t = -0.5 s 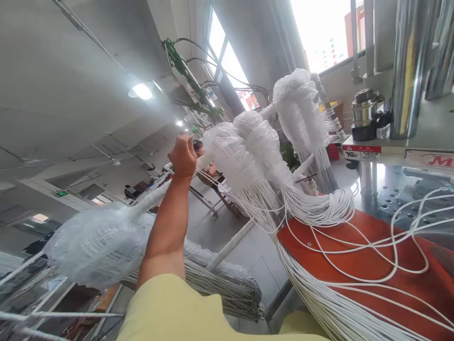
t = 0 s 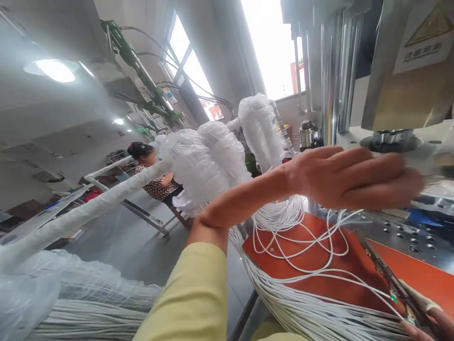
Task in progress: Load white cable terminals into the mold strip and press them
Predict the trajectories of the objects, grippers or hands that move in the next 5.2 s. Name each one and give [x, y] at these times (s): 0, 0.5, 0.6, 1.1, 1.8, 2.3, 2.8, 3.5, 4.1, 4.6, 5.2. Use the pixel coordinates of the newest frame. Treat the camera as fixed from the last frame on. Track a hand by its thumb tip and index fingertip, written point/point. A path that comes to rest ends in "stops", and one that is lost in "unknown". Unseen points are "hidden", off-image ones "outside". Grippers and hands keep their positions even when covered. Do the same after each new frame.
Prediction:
dark metal mold strip: hidden hidden [391, 279] [394, 275] [395, 282] [391, 281] [396, 282] [401, 286] [396, 283] [391, 285] [395, 286]
white cable with green terminal: hidden [351, 263] [352, 261] [357, 261] [363, 264] [364, 264] [368, 262] [371, 259] [368, 259] [365, 261] [369, 265]
white cable with green terminal: hidden hidden hidden hidden hidden hidden hidden hidden hidden [340, 216] [364, 246]

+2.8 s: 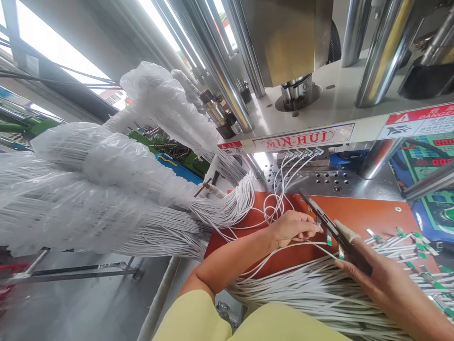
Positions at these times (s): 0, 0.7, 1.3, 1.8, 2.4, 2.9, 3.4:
dark metal mold strip: [332, 230] [340, 234] [343, 234] [336, 234] [333, 229] stops
white cable with green terminal: hidden hidden hidden [277, 198] [305, 213] [302, 216] [302, 216]
left hand: [324, 231]/[315, 233] [319, 229]/[309, 217] [301, 215]/[298, 206] [291, 198]/[285, 197] [315, 218]/[315, 215] stops

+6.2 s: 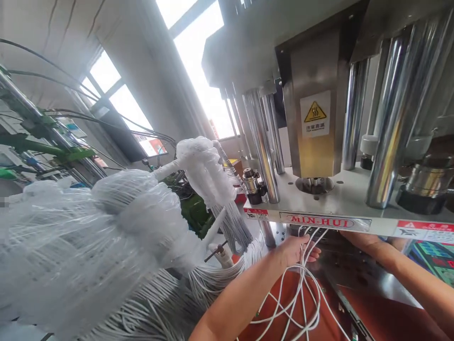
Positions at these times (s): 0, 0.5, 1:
dark metal mold strip: hidden [316, 237] [356, 277]
small bunch of white cables: [306, 252] [331, 263] [331, 312]
left hand: [309, 234]/[316, 245] [344, 264]/[337, 282] [323, 316]/[320, 325]

